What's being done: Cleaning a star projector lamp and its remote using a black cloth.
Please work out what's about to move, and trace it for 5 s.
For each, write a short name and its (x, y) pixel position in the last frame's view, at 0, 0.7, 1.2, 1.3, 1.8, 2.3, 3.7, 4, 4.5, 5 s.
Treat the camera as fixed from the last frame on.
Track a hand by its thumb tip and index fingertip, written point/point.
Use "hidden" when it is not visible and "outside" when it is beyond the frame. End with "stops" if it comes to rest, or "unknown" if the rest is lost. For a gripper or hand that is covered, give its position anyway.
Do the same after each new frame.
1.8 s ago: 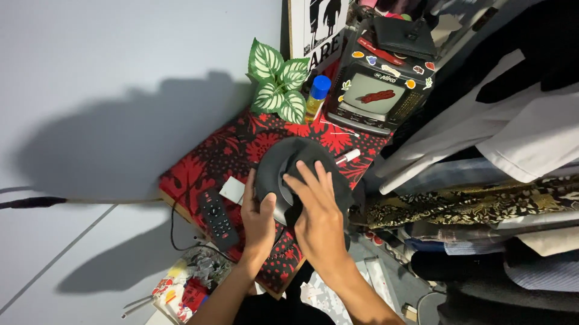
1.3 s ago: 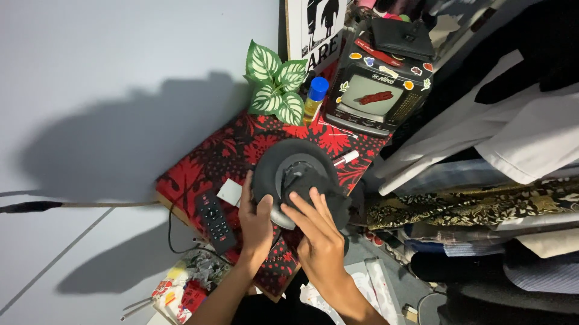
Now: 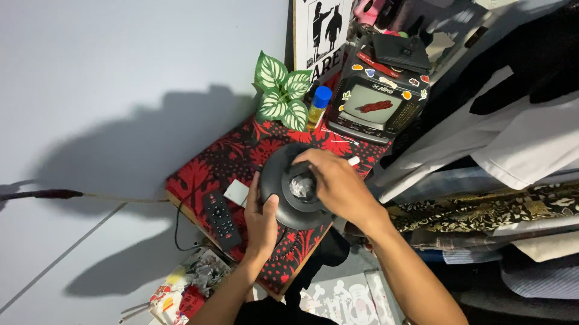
black round star projector lamp: (297, 186) (300, 181) (300, 180) (299, 175) (297, 168) (295, 172) (294, 223) (306, 241) (315, 235) (315, 226)
black cloth: (312, 176) (327, 206) (339, 208) (344, 203) (335, 197) (334, 180) (340, 179) (335, 178) (312, 185) (291, 189)
left hand: (274, 197)/(259, 173) (263, 193)/(261, 173) (269, 194)/(260, 170) (265, 185)/(265, 163) (256, 178)/(282, 175) (258, 182)/(287, 177) (251, 192)/(285, 199) (264, 200)/(279, 210) (291, 212)/(293, 193) (289, 205)/(280, 185)
right hand: (315, 172)/(298, 161) (301, 240)/(279, 210) (340, 234)/(325, 213) (345, 223)/(338, 205) (331, 218)/(318, 205) (342, 201)/(334, 180) (354, 189)/(337, 171) (350, 186)/(339, 173) (337, 186)/(311, 181) (312, 205)/(285, 187)

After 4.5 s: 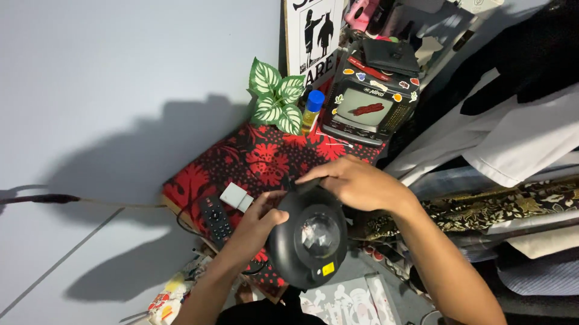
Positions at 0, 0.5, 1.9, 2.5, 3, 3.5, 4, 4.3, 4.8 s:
black round star projector lamp: (308, 237) (307, 228) (292, 168) (304, 181) (296, 185) (283, 176) (264, 161) (270, 154) (276, 157)
black cloth: (303, 187) (281, 191) (335, 158) (332, 247) (331, 247) (320, 226) (326, 199) (331, 200) (334, 203)
left hand: (283, 214)/(286, 195) (281, 207)/(274, 188) (250, 174)/(282, 176) (250, 183)/(281, 184) (248, 184)/(273, 178) (238, 180)/(257, 174) (235, 177)/(243, 177) (247, 172)/(252, 170) (257, 171)/(252, 162)
right hand: (328, 187)/(302, 183) (302, 206)/(276, 189) (343, 175)/(338, 147) (343, 170)/(325, 165) (335, 175)/(323, 169) (330, 186)/(321, 162) (341, 181)/(334, 163) (347, 182)/(339, 162) (350, 188)/(344, 171)

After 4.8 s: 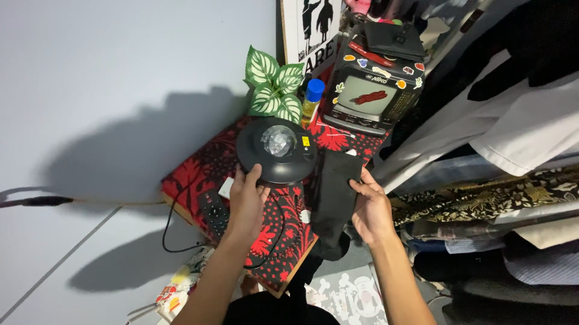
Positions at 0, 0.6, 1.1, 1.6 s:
black cloth: (336, 198) (337, 199) (341, 203) (354, 213)
left hand: (257, 166)/(251, 157) (273, 197)/(245, 167) (309, 178)/(312, 163) (312, 180)/(314, 161)
right hand: (353, 182)/(346, 164) (355, 183)/(348, 162) (360, 188)/(353, 169) (372, 201)/(370, 185)

